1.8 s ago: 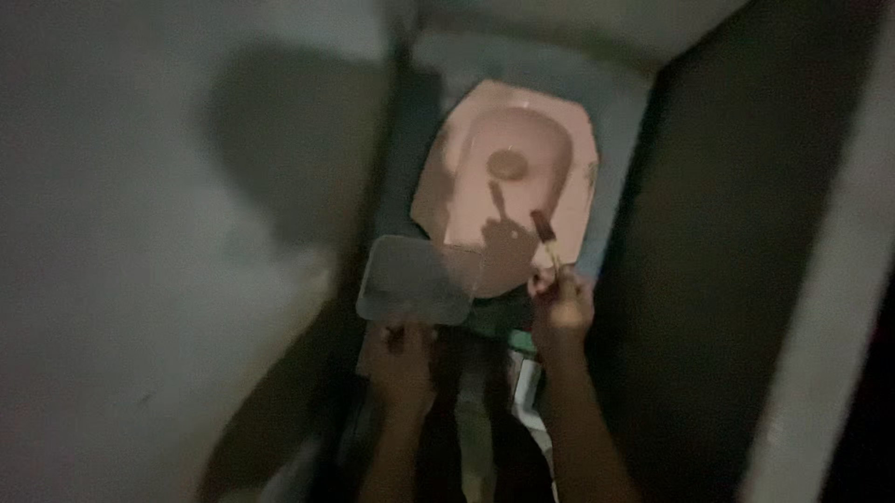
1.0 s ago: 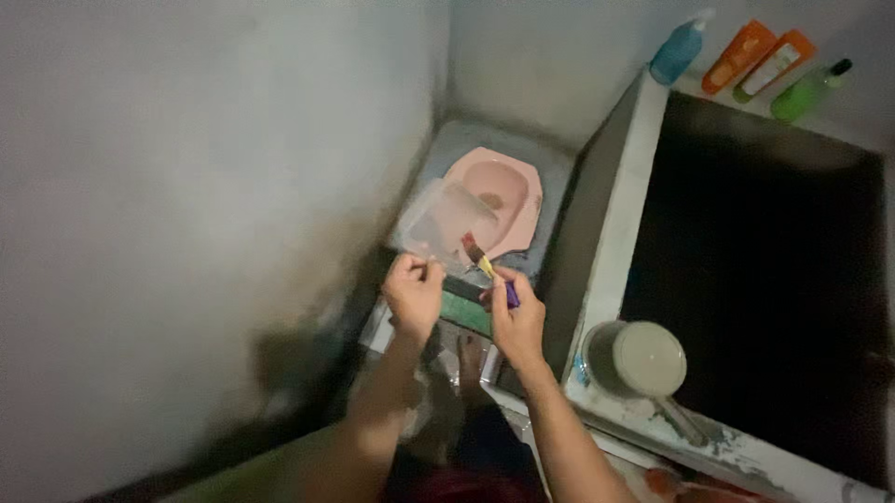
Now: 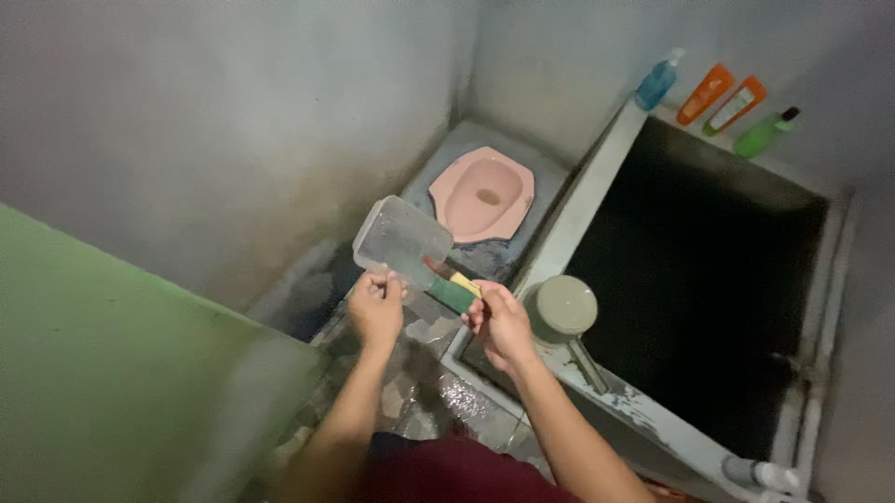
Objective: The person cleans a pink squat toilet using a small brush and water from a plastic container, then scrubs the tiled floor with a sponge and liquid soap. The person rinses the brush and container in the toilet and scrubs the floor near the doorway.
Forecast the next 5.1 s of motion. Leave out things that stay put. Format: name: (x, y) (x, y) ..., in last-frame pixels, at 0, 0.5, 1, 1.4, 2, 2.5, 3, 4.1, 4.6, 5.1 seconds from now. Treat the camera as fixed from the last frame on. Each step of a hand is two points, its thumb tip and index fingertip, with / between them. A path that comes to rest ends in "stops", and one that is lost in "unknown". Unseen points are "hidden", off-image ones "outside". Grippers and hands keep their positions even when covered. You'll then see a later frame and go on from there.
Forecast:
clear plastic container: (403, 243) (352, 237) (378, 241) (378, 272) (389, 247) (399, 245) (383, 251) (373, 226) (342, 264) outside
small paintbrush with purple handle: (463, 282) (427, 265) (453, 259) (452, 235) (476, 230) (465, 222) (442, 204) (416, 218) (370, 273) outside
left hand: (392, 274)/(391, 283) (339, 265)/(339, 268) (373, 261)/(370, 262) (382, 289)/(375, 292) (385, 256)/(383, 263) (394, 255)/(392, 262) (379, 262)/(378, 266) (364, 245)/(364, 251) (339, 294)/(341, 293) outside
right hand: (488, 289)/(475, 285) (441, 279)/(430, 276) (451, 263)/(454, 258) (454, 243)/(454, 234) (477, 229)/(477, 233) (463, 227)/(466, 221) (446, 212)/(445, 203) (438, 223)/(431, 224) (387, 269)/(385, 265) (241, 494)/(239, 495)

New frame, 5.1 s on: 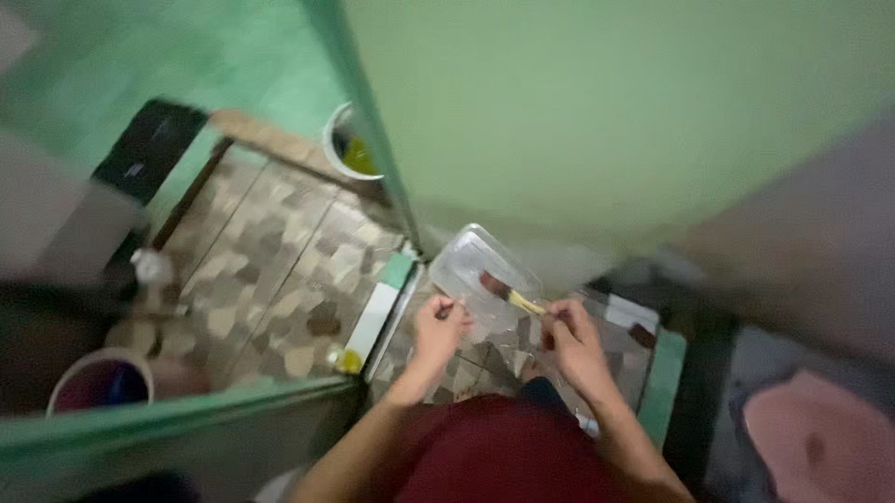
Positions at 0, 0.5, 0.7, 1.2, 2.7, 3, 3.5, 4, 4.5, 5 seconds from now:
clear plastic container: (484, 279) (285, 221) (249, 208) (164, 175) (283, 127) (313, 147) stops
small paintbrush with purple handle: (520, 300) (333, 234) (295, 217) (211, 176) (283, 152) (311, 166) (309, 162) (307, 150) stops
left hand: (461, 300)/(462, 309) (299, 259)/(305, 264) (264, 245)/(270, 248) (194, 213)/(200, 218) (274, 139)/(274, 141) (305, 154)/(305, 156) (302, 161)/(299, 161) (228, 83)/(233, 91) (238, 85)/(240, 95) (264, 180)/(269, 185)
right hand: (553, 319)/(548, 316) (369, 239)/(363, 239) (332, 212)/(328, 214) (243, 165)/(246, 171) (283, 137)/(285, 141) (281, 146)/(291, 147) (297, 155)/(299, 154) (249, 88)/(256, 92) (213, 121)/(228, 125) (217, 273)/(235, 283)

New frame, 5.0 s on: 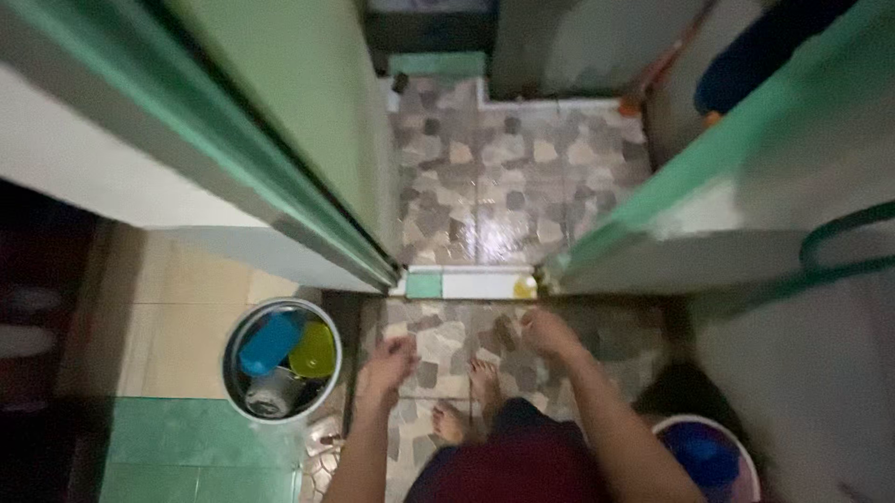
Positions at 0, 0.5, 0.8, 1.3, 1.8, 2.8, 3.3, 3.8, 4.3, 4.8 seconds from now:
brown floor scrubber: (506, 333) (506, 333) (506, 333) (504, 334) (513, 323) outside (558, 467) (554, 405) (534, 397) (534, 393)
left hand: (410, 342)/(412, 343) (448, 271)/(448, 270) (462, 266)/(461, 264) (463, 267)/(462, 267) (471, 283)/(472, 282) outside (637, 490)/(636, 475) outside/(680, 502) outside (678, 489)/(689, 474)
right hand: (527, 334)/(527, 321) (539, 326)/(547, 322) (510, 339)/(515, 332) (507, 349)/(511, 344) (505, 335)/(519, 333) outside (548, 461)/(548, 464) (530, 419)/(543, 415) (520, 404)/(536, 391) (523, 404)/(537, 390)

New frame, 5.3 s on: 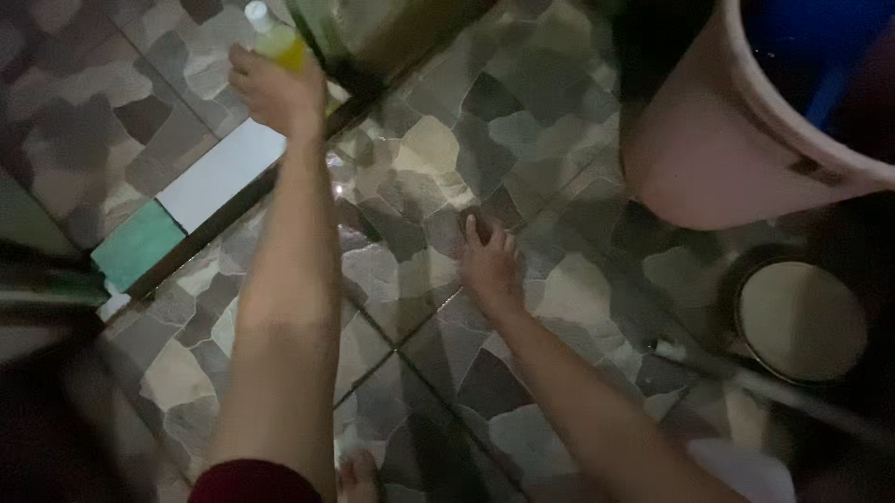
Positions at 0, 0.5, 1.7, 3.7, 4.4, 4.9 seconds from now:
brown floor scrubber: (480, 235) (476, 232) (433, 225) (335, 309) (413, 227) (358, 305)
yellow liquid soap bottle: (284, 49) (292, 65) (366, 295) (158, 175) (166, 181) (175, 200)
left hand: (300, 54)/(229, 42) (303, 49)/(252, 29) (378, 269)/(375, 277) (171, 173)/(98, 165) (173, 176)/(111, 174) (183, 198)/(120, 196)
right hand: (462, 253)/(473, 216) (467, 254)/(472, 221) (424, 223)/(431, 224) (350, 306)/(333, 285) (413, 248)/(409, 232) (373, 304)/(356, 290)

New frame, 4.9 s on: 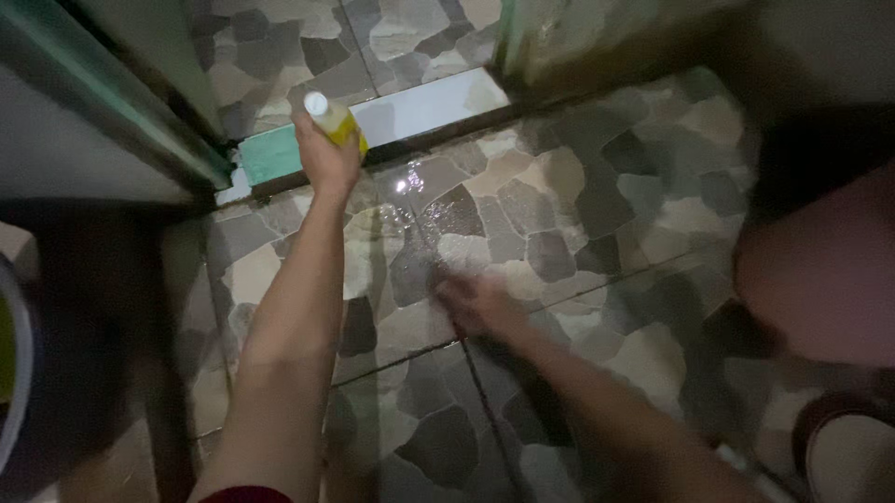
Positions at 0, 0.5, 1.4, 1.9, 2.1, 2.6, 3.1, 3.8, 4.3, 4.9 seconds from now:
brown floor scrubber: (452, 284) (534, 221) (460, 210) (439, 201) (461, 186) (446, 179) (595, 122) (595, 120) (388, 193) (473, 163)
yellow liquid soap bottle: (337, 129) (314, 126) (311, 122) (311, 125) (309, 124) (312, 126) (311, 124) (308, 119) (315, 128) (316, 122)
left hand: (351, 129)/(308, 106) (332, 130)/(279, 94) (329, 122)/(284, 94) (327, 126)/(281, 98) (326, 127)/(281, 98) (328, 128)/(280, 98) (327, 128)/(279, 95) (326, 122)/(280, 92) (330, 128)/(286, 101) (331, 124)/(280, 93)
right hand: (465, 288)/(455, 269) (508, 226)/(518, 214) (459, 209)/(472, 212) (441, 205)/(441, 207) (458, 195)/(461, 194) (447, 185)/(450, 178) (555, 141)/(571, 128) (571, 120)/(588, 123) (392, 194)/(390, 178) (462, 168)/(469, 174)

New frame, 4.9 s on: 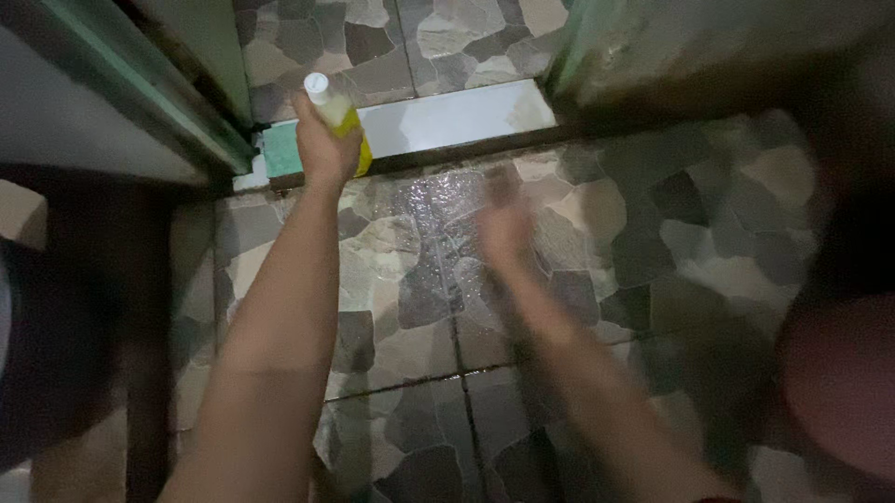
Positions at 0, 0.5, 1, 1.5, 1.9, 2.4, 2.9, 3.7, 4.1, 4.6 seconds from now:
brown floor scrubber: (502, 190) (695, 238) (432, 307) (587, 307) (508, 304) (537, 275) (661, 273) (608, 227) (552, 208) (570, 178)
right hand: (489, 195)/(496, 201) (610, 234)/(618, 224) (436, 303)/(441, 284) (591, 305)/(594, 303) (504, 311)/(504, 301) (534, 277)/(536, 283) (632, 267)/(645, 263) (593, 248)/(607, 245) (536, 214)/(546, 215) (555, 175)/(556, 186)

